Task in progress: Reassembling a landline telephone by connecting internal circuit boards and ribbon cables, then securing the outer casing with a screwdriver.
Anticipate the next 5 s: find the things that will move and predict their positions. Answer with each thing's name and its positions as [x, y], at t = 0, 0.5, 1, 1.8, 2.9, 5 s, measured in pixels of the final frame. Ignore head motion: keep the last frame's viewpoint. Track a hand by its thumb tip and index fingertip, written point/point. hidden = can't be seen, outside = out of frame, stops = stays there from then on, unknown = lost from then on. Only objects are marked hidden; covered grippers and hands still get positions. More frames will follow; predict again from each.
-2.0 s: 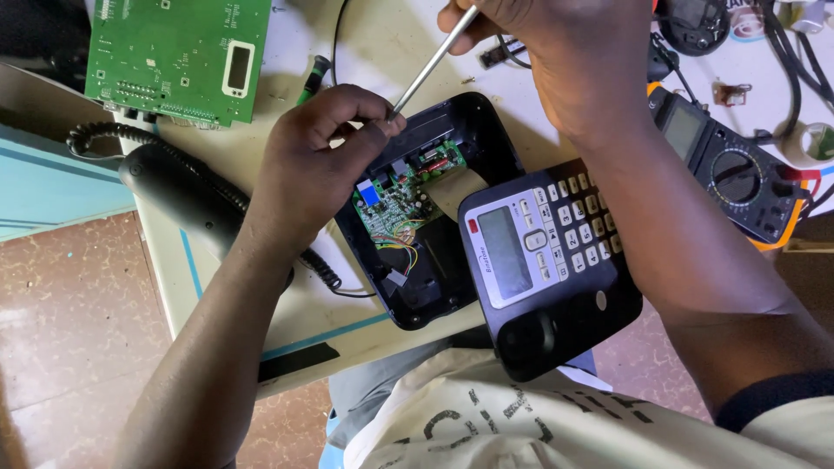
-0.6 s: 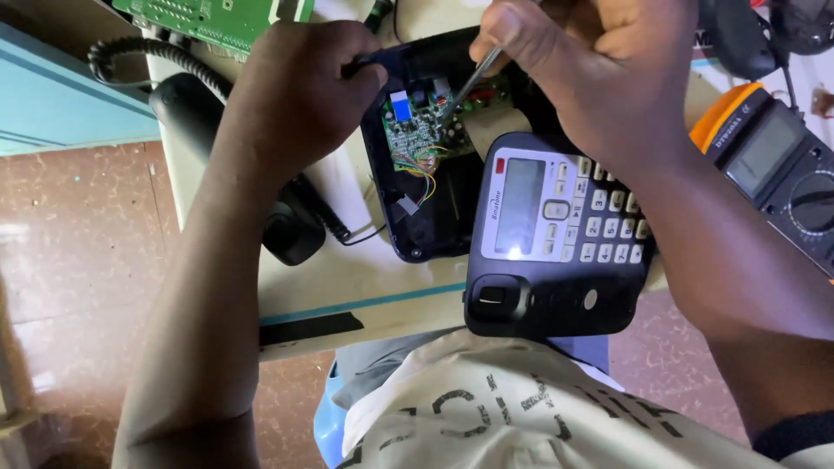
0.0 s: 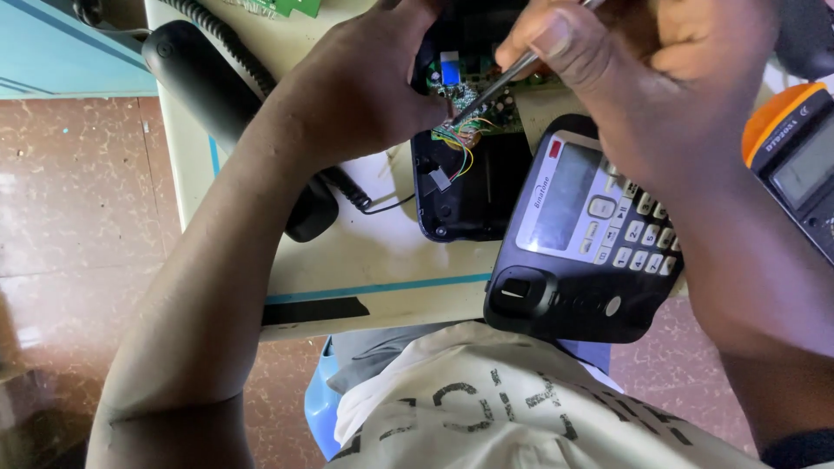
blue and yellow screwdriver: [541, 50] [539, 51] [537, 53] [552, 41] [482, 46] hidden
black telephone base with circuit board: [482, 130] [487, 131] [489, 134] [479, 135] [501, 115] [501, 115]
left hand: [445, 109]/[444, 39] [423, 116]/[433, 124] [401, 136]/[404, 152] [366, 143]/[395, 143] [369, 122]/[406, 119] [419, 100]/[443, 107]

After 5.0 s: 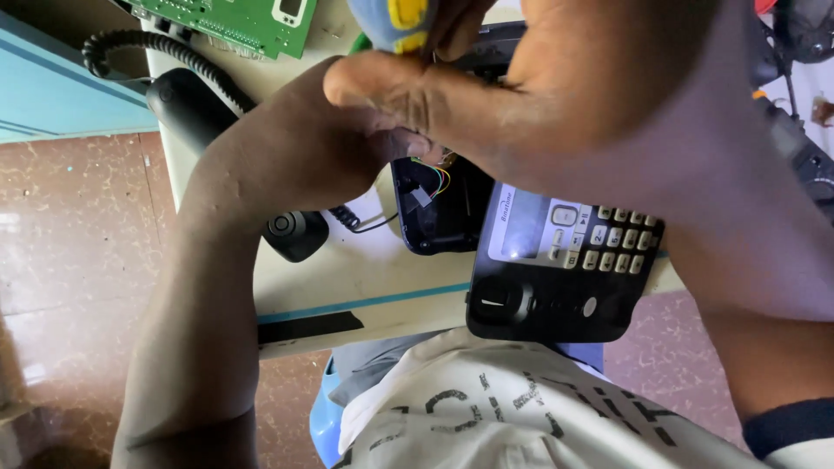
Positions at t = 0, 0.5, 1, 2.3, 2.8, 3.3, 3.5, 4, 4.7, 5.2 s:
blue and yellow screwdriver: hidden [438, 60] [478, 26] [456, 67] outside [462, 62] [479, 17] [570, 71] outside outside
left hand: [405, 139]/[428, 143] [411, 137]/[434, 163] [440, 146]/[453, 151] [465, 154]/outside [458, 129]/[450, 143] [442, 138]/[444, 147] [450, 129]/[459, 158] [328, 41]/[360, 50] [376, 77]/[370, 75] [456, 72]/[448, 70]

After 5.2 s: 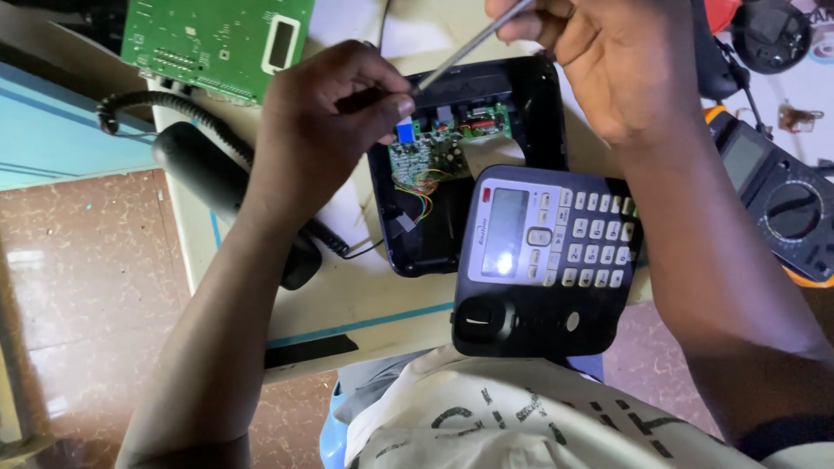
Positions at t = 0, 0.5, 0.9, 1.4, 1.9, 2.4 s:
blue and yellow screwdriver: [508, 16] [520, 16] [531, 17] [437, 53] [425, 44] [420, 38]
black telephone base with circuit board: [463, 162] [463, 162] [466, 159] [451, 171] [442, 182] [442, 182]
left hand: [411, 105]/[402, 104] [434, 120]/[416, 107] [387, 115]/[390, 89] [386, 123]/[403, 116] [412, 115]/[417, 79] [429, 113]/[420, 93]

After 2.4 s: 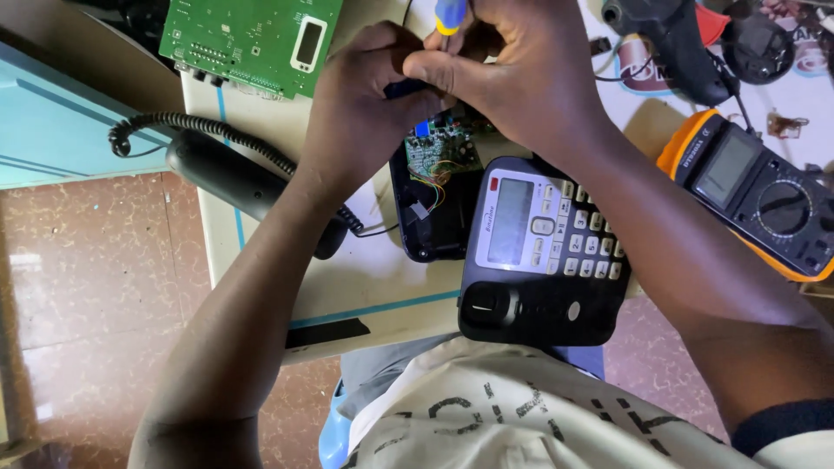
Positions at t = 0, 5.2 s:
blue and yellow screwdriver: [448, 26] [481, 43]
left hand: [450, 100]/[442, 81] [407, 138]/[435, 76]
right hand: [410, 61]/[440, 56] [484, 22]/outside

